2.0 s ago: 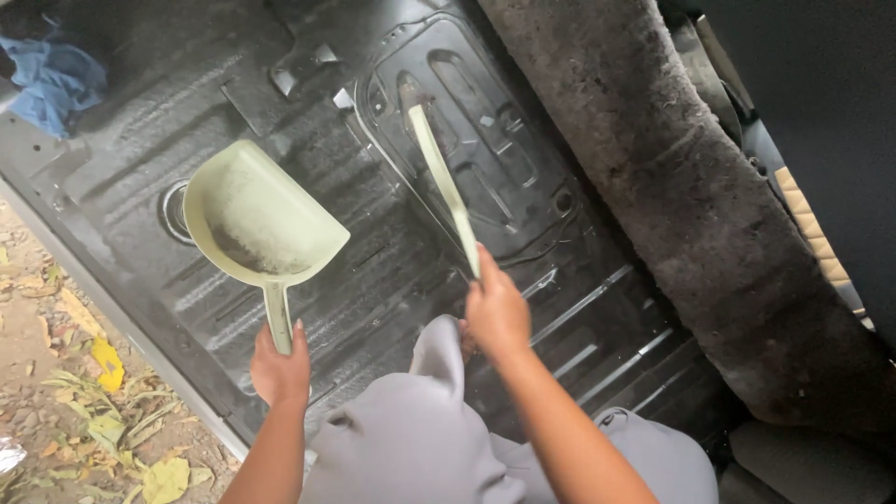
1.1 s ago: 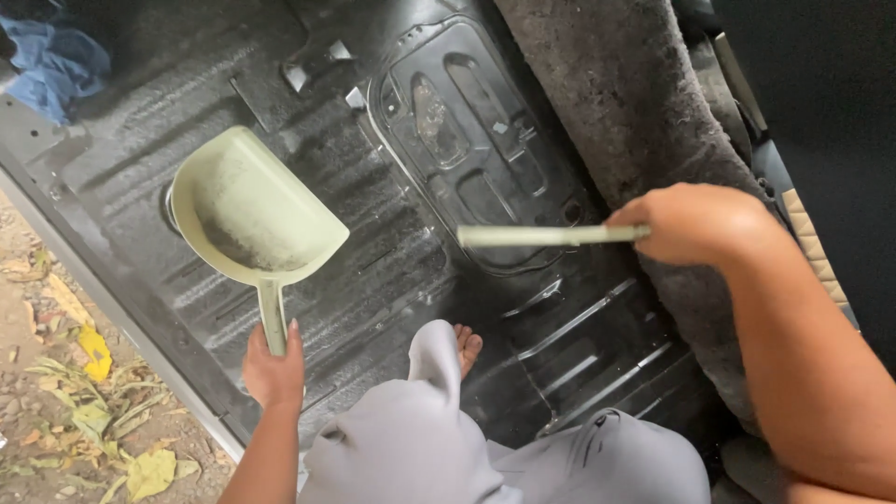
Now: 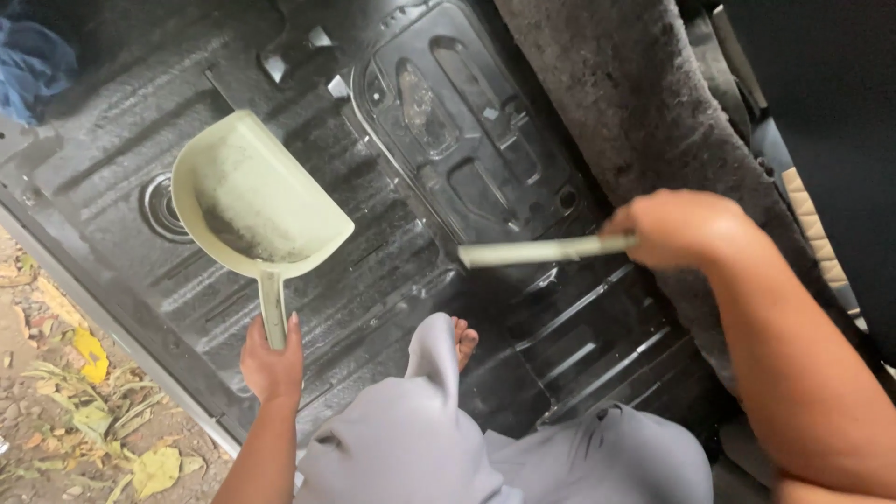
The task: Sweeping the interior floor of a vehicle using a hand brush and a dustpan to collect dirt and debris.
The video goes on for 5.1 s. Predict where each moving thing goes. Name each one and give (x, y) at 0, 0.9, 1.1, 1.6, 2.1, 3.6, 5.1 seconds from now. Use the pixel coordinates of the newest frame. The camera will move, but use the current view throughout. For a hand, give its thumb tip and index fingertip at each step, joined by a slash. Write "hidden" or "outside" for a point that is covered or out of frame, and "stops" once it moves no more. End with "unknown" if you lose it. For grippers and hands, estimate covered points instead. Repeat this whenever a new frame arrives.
pale green dustpan: (259, 210) (273, 220) (272, 227) (274, 226) (278, 205) (334, 78) (236, 105)
pale green hand brush: (543, 252) (429, 108) (533, 149) (484, 73) (496, 132) (716, 401) (639, 285)
left hand: (295, 319)/(269, 316) (299, 320)/(279, 318) (298, 324)/(275, 321) (310, 319)/(283, 321) (296, 310)/(278, 306) (293, 196)/(284, 197) (258, 252)/(250, 255)
right hand: (626, 252)/(611, 241) (464, 208)/(466, 174) (503, 263)/(536, 219) (491, 197)/(503, 148) (513, 233)/(522, 202) (756, 478)/(748, 447) (683, 353)/(674, 324)

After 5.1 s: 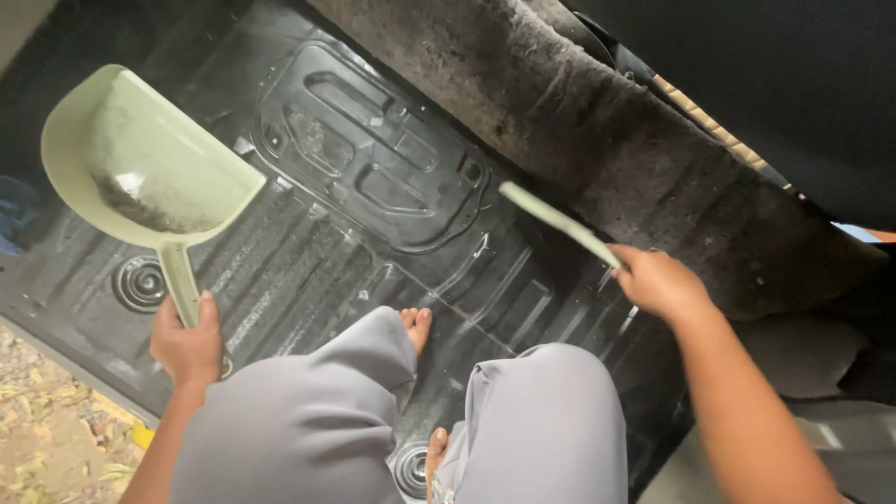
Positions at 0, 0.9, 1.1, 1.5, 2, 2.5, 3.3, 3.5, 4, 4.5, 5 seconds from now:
pale green dustpan: (144, 182) (132, 191) (131, 184) (124, 180) (118, 195) (131, 195) (111, 201) (123, 191) (149, 189) (154, 199) (169, 194)
pale green hand brush: (560, 224) (456, 274) (428, 248) (450, 223) (461, 248) (534, 263) (547, 313) (541, 265) (586, 252) (604, 273) (606, 285)
left hand: (202, 297)/(199, 302) (192, 303)/(176, 306) (192, 297)/(180, 304) (184, 296)/(172, 309) (170, 303)/(166, 301) (170, 297)/(169, 301) (164, 306)/(158, 312) (168, 302)/(159, 303) (169, 294)/(159, 301) (160, 298)/(145, 299) (164, 288)/(155, 300)
right hand: (618, 273)/(608, 250) (527, 307)/(499, 287) (480, 296)/(473, 280) (516, 270)/(506, 256) (539, 285)/(523, 277) (606, 295)/(607, 291) (604, 332)/(625, 330) (609, 297)/(627, 304) (667, 297)/(662, 291) (661, 333)/(673, 337) (672, 345)/(679, 345)

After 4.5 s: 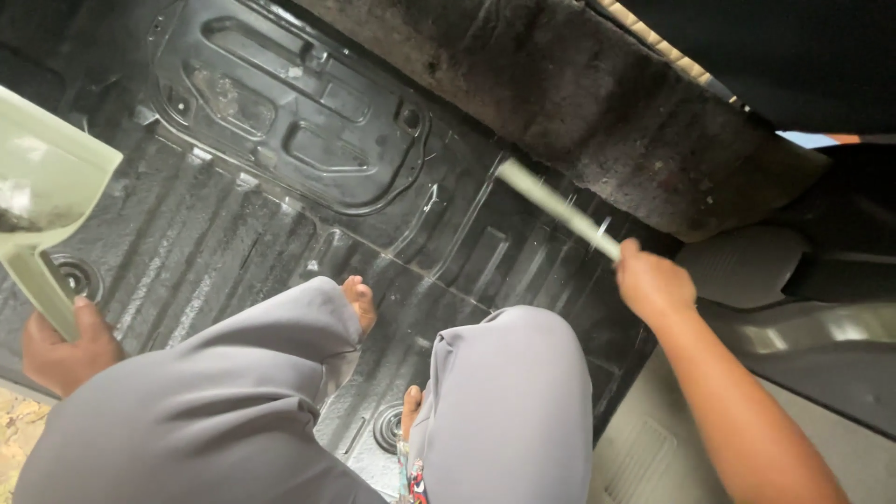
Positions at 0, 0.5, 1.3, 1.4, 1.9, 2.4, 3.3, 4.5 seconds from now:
pale green dustpan: (42, 189) (61, 181) (11, 169) (11, 170) outside outside hidden hidden
pale green hand brush: (560, 210) (563, 222) (461, 192) (476, 147) (321, 91) (464, 132) (620, 280) (608, 250)
left hand: (78, 300)/(61, 303) (82, 288)/(75, 302) (90, 294)/(81, 296) (92, 292)/(87, 299) (108, 315)/(108, 328) (108, 323)/(102, 333) (363, 263)/(361, 273) (361, 276)/(355, 268)
right hand: (621, 263)/(632, 266) (632, 274)/(639, 273) (533, 228)/(542, 224) (548, 201)/(541, 194) (407, 149)/(381, 110) (513, 177)/(499, 158) (642, 354)/(639, 324) (665, 318)/(647, 287)

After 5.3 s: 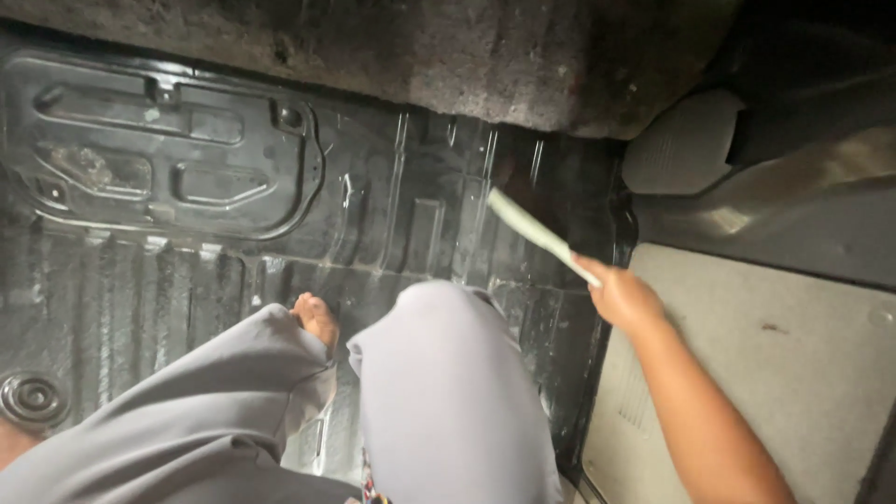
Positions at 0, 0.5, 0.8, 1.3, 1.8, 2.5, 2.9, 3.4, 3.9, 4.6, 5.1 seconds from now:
pale green hand brush: (539, 235) (551, 249) (608, 232) (611, 282) (605, 254) (608, 202) (586, 215) (562, 180) (462, 186) (360, 238) (251, 237)
left hand: (310, 300)/(306, 287) (309, 295)/(308, 286) (294, 311)/(298, 293) (302, 299)/(303, 287) (305, 298)/(303, 282) (313, 296)/(318, 299) (305, 305)/(315, 314) (301, 298)/(303, 294) (295, 310)/(301, 302) (21, 437)/(37, 448) (29, 438)/(43, 439)
right hand: (598, 292)/(581, 260) (599, 310)/(596, 284) (644, 317)/(644, 293) (611, 358)/(620, 334) (605, 326)/(615, 306) (613, 275)/(620, 252) (621, 279)/(619, 252) (561, 263)/(558, 238) (529, 248)/(517, 220) (436, 244)/(415, 230) (332, 261)/(333, 250)

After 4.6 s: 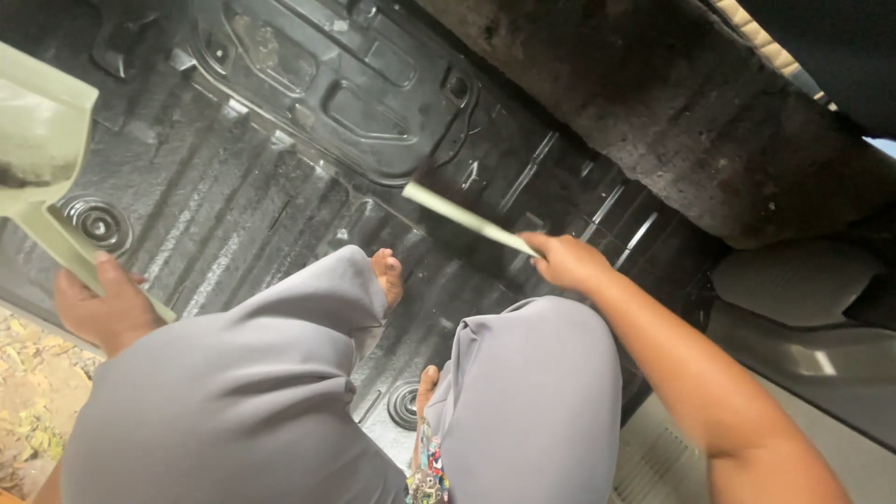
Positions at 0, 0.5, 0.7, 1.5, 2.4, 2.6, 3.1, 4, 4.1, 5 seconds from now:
pale green dustpan: (34, 151) (12, 152) outside outside outside outside outside outside outside outside
pale green hand brush: (469, 221) (381, 176) (358, 163) (491, 180) (489, 176) (493, 180) (406, 51) (251, 153) (262, 131) (413, 236)
left hand: (96, 259)/(102, 276) (105, 264)/(112, 271) (95, 274)/(103, 279) (22, 305)/(21, 314) (15, 150)/outside outside outside outside outside outside
right hand: (539, 259)/(520, 237) (444, 231)/(444, 222) (453, 225)/(441, 205) (546, 223)/(545, 204) (550, 228)/(551, 220) (540, 225)/(557, 217) (451, 123)/(460, 113) (314, 232)/(317, 202) (335, 227)/(337, 194) (449, 305)/(453, 277)

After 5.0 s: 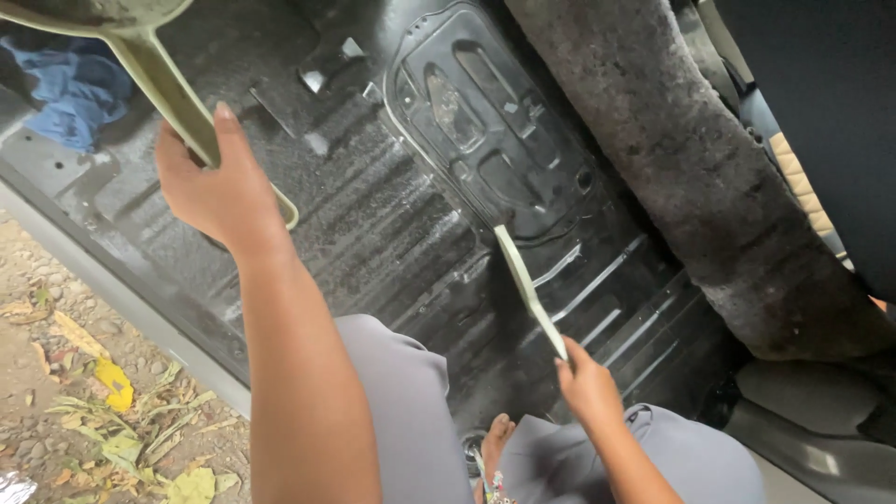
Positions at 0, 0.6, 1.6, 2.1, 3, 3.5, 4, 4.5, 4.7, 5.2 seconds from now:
pale green dustpan: (112, 20) (90, 30) (42, 48) (43, 57) (11, 66) (45, 73) (17, 90) (38, 83) (46, 80) (82, 93)
pale green hand brush: (528, 290) (481, 166) (509, 230) (418, 107) (513, 231) (456, 112) (455, 164) (519, 179) (436, 153) (468, 213)
left hand: (212, 110)/(202, 110) (202, 118)/(178, 122) (178, 125)/(136, 142) (180, 125)/(142, 146) (160, 132)/(118, 151) (170, 138)/(151, 139) (140, 145)/(130, 144) (150, 137)/(123, 139) (157, 135)/(148, 133) (169, 131)/(167, 140)
right hand: (557, 358)/(556, 333) (540, 251)/(537, 223) (574, 282)/(566, 259) (477, 186)/(477, 161) (563, 292)/(560, 269) (502, 198)/(500, 175) (499, 231)/(499, 210) (513, 256)/(530, 237) (472, 245)/(477, 219) (468, 300)/(480, 272)

